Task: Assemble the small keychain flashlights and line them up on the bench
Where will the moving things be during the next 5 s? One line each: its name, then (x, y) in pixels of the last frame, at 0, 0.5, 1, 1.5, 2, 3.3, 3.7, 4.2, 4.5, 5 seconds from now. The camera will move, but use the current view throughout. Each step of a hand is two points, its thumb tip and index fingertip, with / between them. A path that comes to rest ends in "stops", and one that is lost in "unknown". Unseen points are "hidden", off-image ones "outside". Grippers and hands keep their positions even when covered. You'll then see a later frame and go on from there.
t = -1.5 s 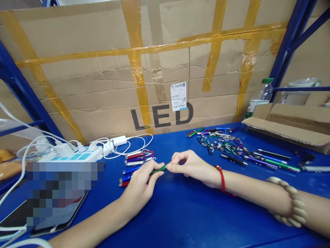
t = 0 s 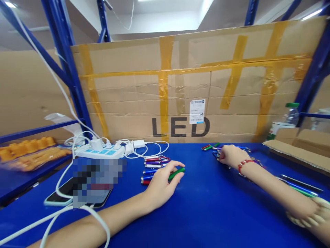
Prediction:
green keychain flashlight body: (176, 174) (177, 175) (175, 174) (176, 174) (176, 172) (182, 177) (182, 173) (182, 175) stops
small metal end cap: hidden (187, 168) (185, 167) (186, 169) (188, 169) (186, 175) (187, 173) (186, 174) (187, 175) (188, 177)
left hand: (182, 173)/(185, 169) (183, 174)/(186, 170) (181, 172)/(184, 168) (182, 173)/(185, 169) (181, 172)/(184, 167) (182, 175)/(190, 177) (181, 173)/(187, 178) (182, 174)/(189, 178) stops
right hand: (223, 159)/(221, 160) (190, 167)/(186, 168) (188, 169)/(182, 164) (187, 170)/(183, 170) (185, 172)/(186, 169) (185, 177)/(188, 178) (192, 173)/(184, 171) (196, 172)/(187, 174) (198, 175)/(189, 174) (196, 174)/(192, 178)

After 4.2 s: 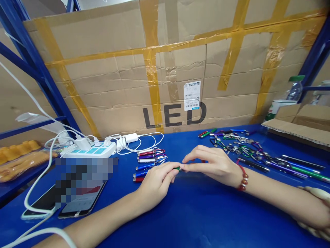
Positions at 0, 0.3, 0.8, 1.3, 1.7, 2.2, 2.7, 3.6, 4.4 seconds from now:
green keychain flashlight body: (176, 169) (177, 171) (178, 171) (178, 174) (176, 174) (173, 168) (174, 169) (164, 162) (166, 166)
small metal end cap: (180, 169) (182, 170) (183, 172) (185, 174) (184, 173) (181, 165) (181, 165) (164, 195) (164, 195)
left hand: (176, 168)/(185, 171) (177, 170)/(186, 173) (178, 170)/(187, 172) (179, 175)/(186, 177) (178, 175)/(183, 176) (176, 169)/(182, 165) (178, 171)/(187, 162) (170, 161)/(176, 157) (172, 163)/(178, 159)
right hand: (192, 165)/(182, 168) (194, 169)/(184, 169) (192, 168)/(187, 171) (190, 172)/(190, 177) (182, 178)/(189, 178) (180, 166)/(187, 169) (180, 168)/(190, 172) (181, 188)/(173, 177) (177, 187)/(166, 184)

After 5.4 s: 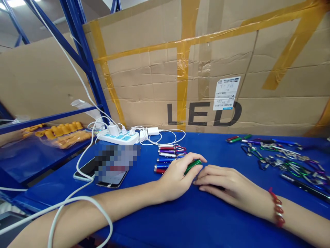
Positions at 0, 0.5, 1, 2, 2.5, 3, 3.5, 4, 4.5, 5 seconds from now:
small metal end cap: (200, 188) (206, 187) hidden hidden (204, 169) (208, 169) (207, 165) (206, 161) (207, 164) (207, 166)
left hand: (199, 165)/(206, 162) (199, 165)/(207, 163) (200, 164)/(207, 164) (203, 163)/(205, 159) (203, 163)/(209, 163) (203, 167)/(210, 166) (203, 166)/(208, 165) (202, 166)/(205, 164) (201, 168)/(203, 168) (201, 170)/(210, 166)
right hand: (202, 187)/(192, 187) (202, 196)/(195, 187) (205, 181)/(194, 181) (204, 171)/(196, 170) (202, 173)/(198, 168) (200, 172)/(205, 170) (201, 166)/(199, 166) (206, 160)/(200, 157) (206, 166)/(204, 165) (206, 168)/(205, 167)

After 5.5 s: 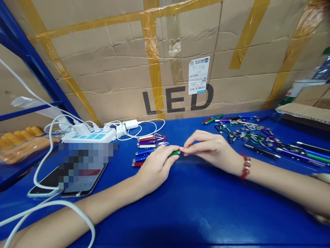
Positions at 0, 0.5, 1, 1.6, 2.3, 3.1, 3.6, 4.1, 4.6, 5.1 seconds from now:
green keychain flashlight body: (174, 154) (175, 156) (176, 158) (175, 161) (178, 156) (172, 151) (173, 152) (175, 153) (174, 154) (168, 150)
small metal end cap: (181, 152) (182, 155) (183, 155) (185, 159) (186, 154) (181, 151) (181, 151) (183, 152) (182, 153) hidden
left hand: (177, 154)/(186, 152) (179, 157)/(188, 155) (179, 160)/(186, 158) (178, 162)/(181, 164) (179, 159)/(190, 153) (177, 152)/(185, 148) (178, 154)/(185, 151) (179, 154)/(187, 149) (178, 154)/(186, 149) (174, 150)/(179, 145)
right hand: (187, 152)/(182, 156) (190, 153)/(182, 157) (191, 155)/(184, 161) (185, 162)/(186, 164) (185, 159)/(191, 159) (181, 157)/(184, 155) (179, 156)/(184, 153) (180, 160)/(185, 152) (180, 157)/(185, 149) (181, 158)/(179, 149)

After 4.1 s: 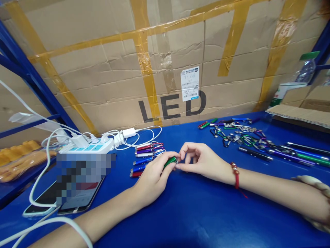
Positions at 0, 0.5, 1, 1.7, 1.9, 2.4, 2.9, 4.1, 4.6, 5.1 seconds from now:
green keychain flashlight body: (171, 161) (170, 162) (164, 159) (165, 165) (166, 164) (167, 165) (169, 167) (170, 163) stops
small metal end cap: (178, 160) (177, 161) hidden hidden hidden hidden hidden (177, 148) (177, 155) (177, 156)
left hand: (175, 162)/(182, 157) (174, 163)/(181, 156) (170, 158)/(174, 152) (172, 162)/(177, 159) (172, 162)/(177, 160) (174, 162)/(179, 160) (175, 167)/(182, 162) (173, 163)/(179, 163) (171, 161)/(175, 151) (173, 162)/(180, 154)
right hand: (175, 169)/(180, 160) (175, 165)/(181, 157) (177, 166)/(175, 157) (177, 174)/(168, 169) (176, 172)/(167, 169) (178, 166)/(175, 166) (178, 166)/(179, 167) (180, 149)/(179, 149) (179, 153)/(177, 153) (178, 156)/(179, 158)

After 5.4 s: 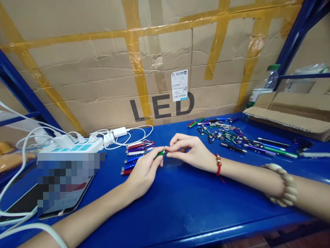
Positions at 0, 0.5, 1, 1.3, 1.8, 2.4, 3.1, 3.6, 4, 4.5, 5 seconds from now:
green keychain flashlight body: (160, 154) (165, 160) (165, 163) (164, 161) (164, 158) (161, 158) stops
small metal end cap: (166, 152) (170, 159) (172, 163) (170, 160) (168, 155) stops
left hand: (163, 155)/(170, 150) (164, 161)/(173, 158) (165, 165)/(173, 163) (165, 162)/(172, 161) (165, 161)/(173, 148) (164, 158)/(172, 153) (164, 158)/(171, 154) (166, 160)/(171, 160) (167, 158)/(170, 160) (165, 158)/(165, 161) (165, 158)/(171, 156)
right hand: (166, 154)/(167, 155) (172, 159)/(176, 164) (171, 164)/(177, 166) (168, 165)/(178, 163) (167, 156)/(174, 159) (167, 156)/(173, 155) (171, 158)/(165, 155) (169, 157)/(160, 154) (167, 157)/(164, 153) (169, 156)/(166, 151) (171, 156)/(163, 152)

